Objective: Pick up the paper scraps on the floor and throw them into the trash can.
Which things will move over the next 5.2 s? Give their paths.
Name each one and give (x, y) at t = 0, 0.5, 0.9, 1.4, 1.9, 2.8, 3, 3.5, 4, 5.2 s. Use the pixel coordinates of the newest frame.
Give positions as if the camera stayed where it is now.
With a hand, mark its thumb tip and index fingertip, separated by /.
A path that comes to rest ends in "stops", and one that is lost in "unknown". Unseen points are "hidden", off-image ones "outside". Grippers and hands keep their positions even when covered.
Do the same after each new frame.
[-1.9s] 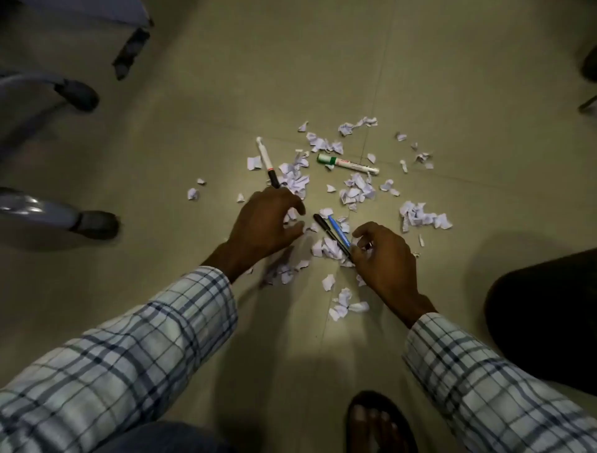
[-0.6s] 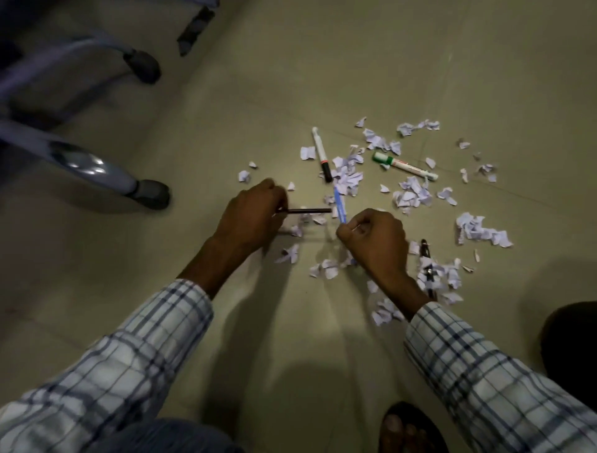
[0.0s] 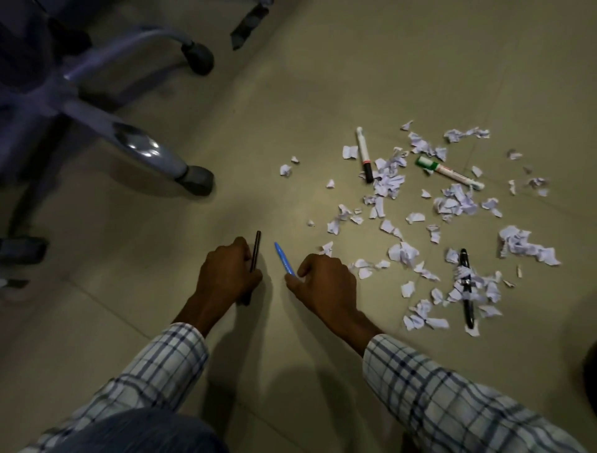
thin dark brown pen: (254, 262) (326, 262) stops
blue pen: (286, 264) (308, 278) stops
handful of white paper scraps: (403, 253) (403, 253) (405, 268) (400, 256) (400, 256) (403, 268) (447, 249) outside outside hidden
handful of white paper scraps: hidden hidden hidden hidden hidden hidden (378, 278) (378, 278) (378, 278) (394, 289)
left hand: (258, 272)/(246, 257) (343, 284)/(329, 225) (388, 283)/(392, 244) (357, 281)/(339, 215) (391, 253)/(386, 183) (383, 257)/(392, 251) (415, 237)/(423, 235) outside outside (421, 320)/(408, 246)
right hand: (288, 273)/(302, 275) (400, 320)/(442, 280) (412, 292)/(427, 266) (424, 281)/(450, 255) (446, 234)/(469, 198) (425, 275)/(416, 265) (475, 263)/(472, 255) outside outside (425, 303)/(442, 259)

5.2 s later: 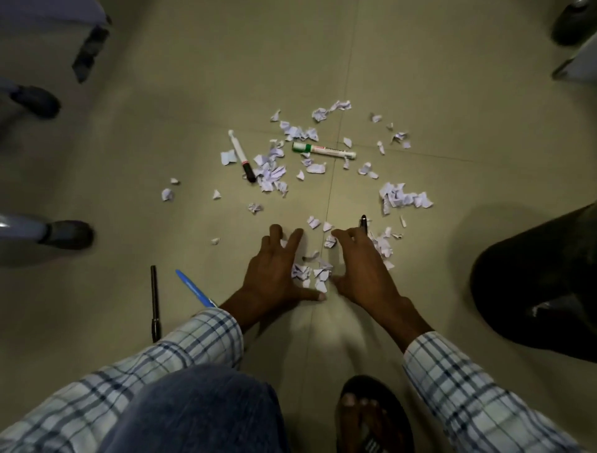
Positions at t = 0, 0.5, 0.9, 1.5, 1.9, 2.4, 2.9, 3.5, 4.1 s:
glossy black pen: (364, 226) (364, 226) (364, 226) (364, 226) (364, 226) (364, 226) (364, 252) (280, 269) (259, 309)
handful of white paper scraps: (312, 273) (312, 253) (301, 261) (540, 148) outside hidden hidden hidden hidden
left hand: (325, 298)/(301, 233) (291, 250)/(293, 246) (282, 257)/(284, 252) (519, 169)/(528, 158) outside (509, 190)/(520, 183) (300, 246)/(303, 235) (255, 221)/(257, 212) (232, 240)/(224, 209)
right hand: (330, 280)/(334, 234) (306, 283)/(309, 220) (322, 267)/(311, 269) outside outside outside (368, 247)/(368, 247) (271, 259)/(284, 264) (283, 288)/(288, 290)

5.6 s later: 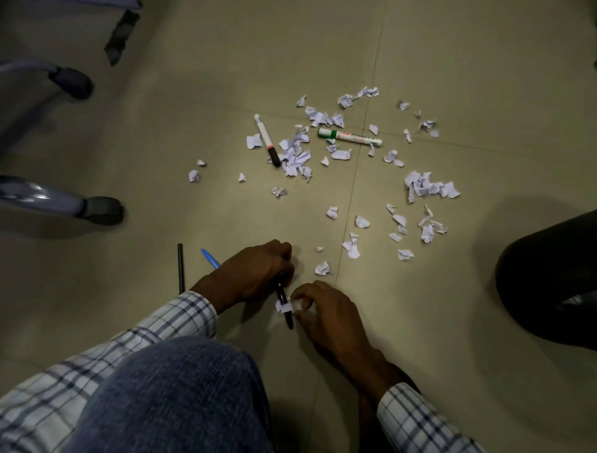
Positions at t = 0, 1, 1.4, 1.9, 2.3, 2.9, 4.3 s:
glossy black pen: (283, 298) (260, 289) (274, 287) (266, 276) stops
white marker with black cap: (267, 140) (267, 140) (267, 140) (267, 140) (267, 140) (267, 140) (242, 170)
left hand: (280, 281)/(287, 278) (255, 269)/(264, 270) (281, 269)/(290, 264) (260, 192)/(240, 156) (246, 177)/(213, 159) (295, 182)/(294, 165) (254, 187)/(233, 168)
right hand: (293, 309)/(292, 296) (300, 288)/(301, 291) (331, 277)/(338, 265) (355, 249)/(364, 225) (380, 259)/(404, 229) (371, 225)/(385, 194) (353, 191)/(371, 172)

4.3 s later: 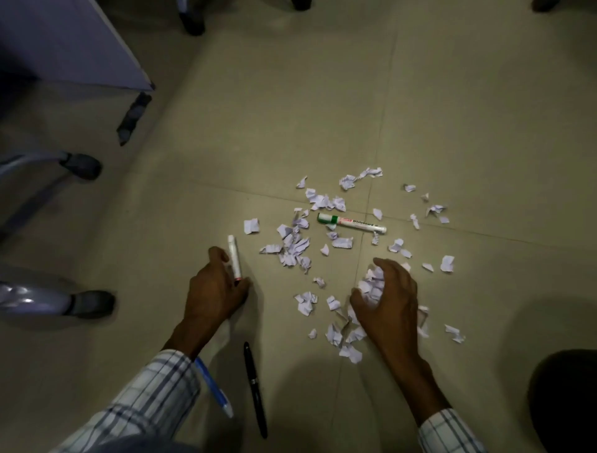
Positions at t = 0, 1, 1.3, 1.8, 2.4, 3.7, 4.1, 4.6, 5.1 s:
handful of white paper scraps: (294, 246) (316, 258) (339, 279) (342, 275) (349, 328) outside hidden hidden hidden
left hand: (247, 280)/(226, 261) (301, 238)/(293, 214) (330, 278)/(328, 245) (338, 303)/(331, 240) (346, 341)/(342, 314) outside outside (320, 407)/(310, 334) (369, 364)/(360, 311)
right hand: (353, 292)/(374, 267) (366, 270)/(377, 245) (385, 278)/(400, 250) (351, 294)/(361, 241) (355, 333)/(358, 320) outside outside (431, 363)/(458, 319) (372, 356)/(383, 310)

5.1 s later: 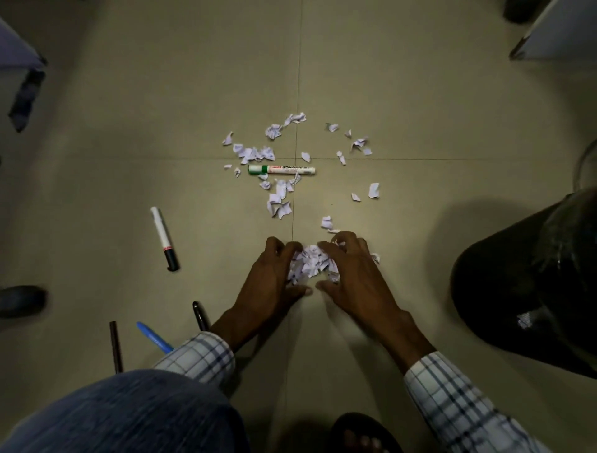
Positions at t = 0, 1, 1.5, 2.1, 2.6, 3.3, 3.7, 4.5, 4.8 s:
white marker with green cap: (282, 170) (282, 170) (282, 170) (282, 170) (282, 170) (284, 163) (289, 176) (207, 220) hidden
handful of white paper scraps: (312, 264) (516, 153) outside hidden hidden hidden hidden hidden hidden
left hand: (314, 292)/(301, 248) (483, 167)/(467, 151) outside (390, 177)/(397, 156) (286, 227)/(277, 193) (273, 177)/(274, 163) (274, 178)/(285, 171) (240, 189)/(221, 163) (247, 173)/(239, 149)
right hand: (316, 285)/(321, 242) (552, 146)/(549, 164) outside (448, 184)/(459, 151) (344, 248)/(354, 218) (324, 227)/(325, 203) (314, 223)/(322, 202) (307, 209)/(310, 186) (330, 198)/(337, 177)

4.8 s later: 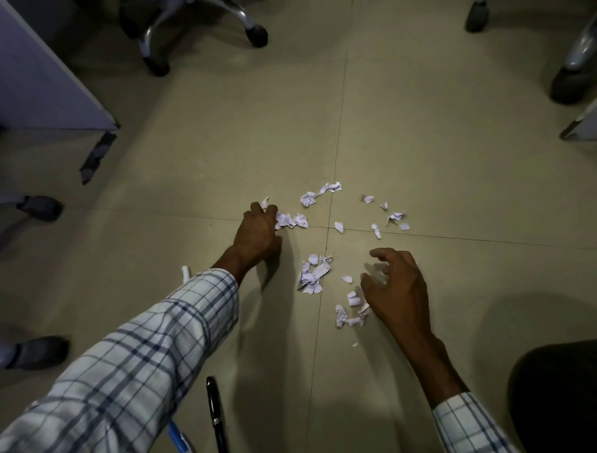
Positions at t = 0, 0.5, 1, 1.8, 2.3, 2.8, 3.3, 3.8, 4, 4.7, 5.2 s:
handful of white paper scraps: (291, 220) (291, 220) (322, 236) (325, 260) (329, 265) (332, 282) (331, 297) (427, 253) outside outside hidden
left hand: (279, 238)/(273, 214) (302, 200)/(293, 183) (306, 232)/(312, 224) (308, 256)/(314, 243) (311, 232)/(312, 202) (319, 313)/(326, 258) (313, 291)/(308, 289) (418, 259)/(410, 243) outside outside (403, 273)/(405, 251)
right hand: (363, 276)/(372, 254) (366, 237)/(381, 213) (342, 240)/(336, 229) (351, 257)/(334, 243) (365, 230)/(358, 201) (337, 302)/(339, 255) (347, 298)/(351, 304) (453, 278)/(450, 272) outside outside (446, 318)/(457, 286)

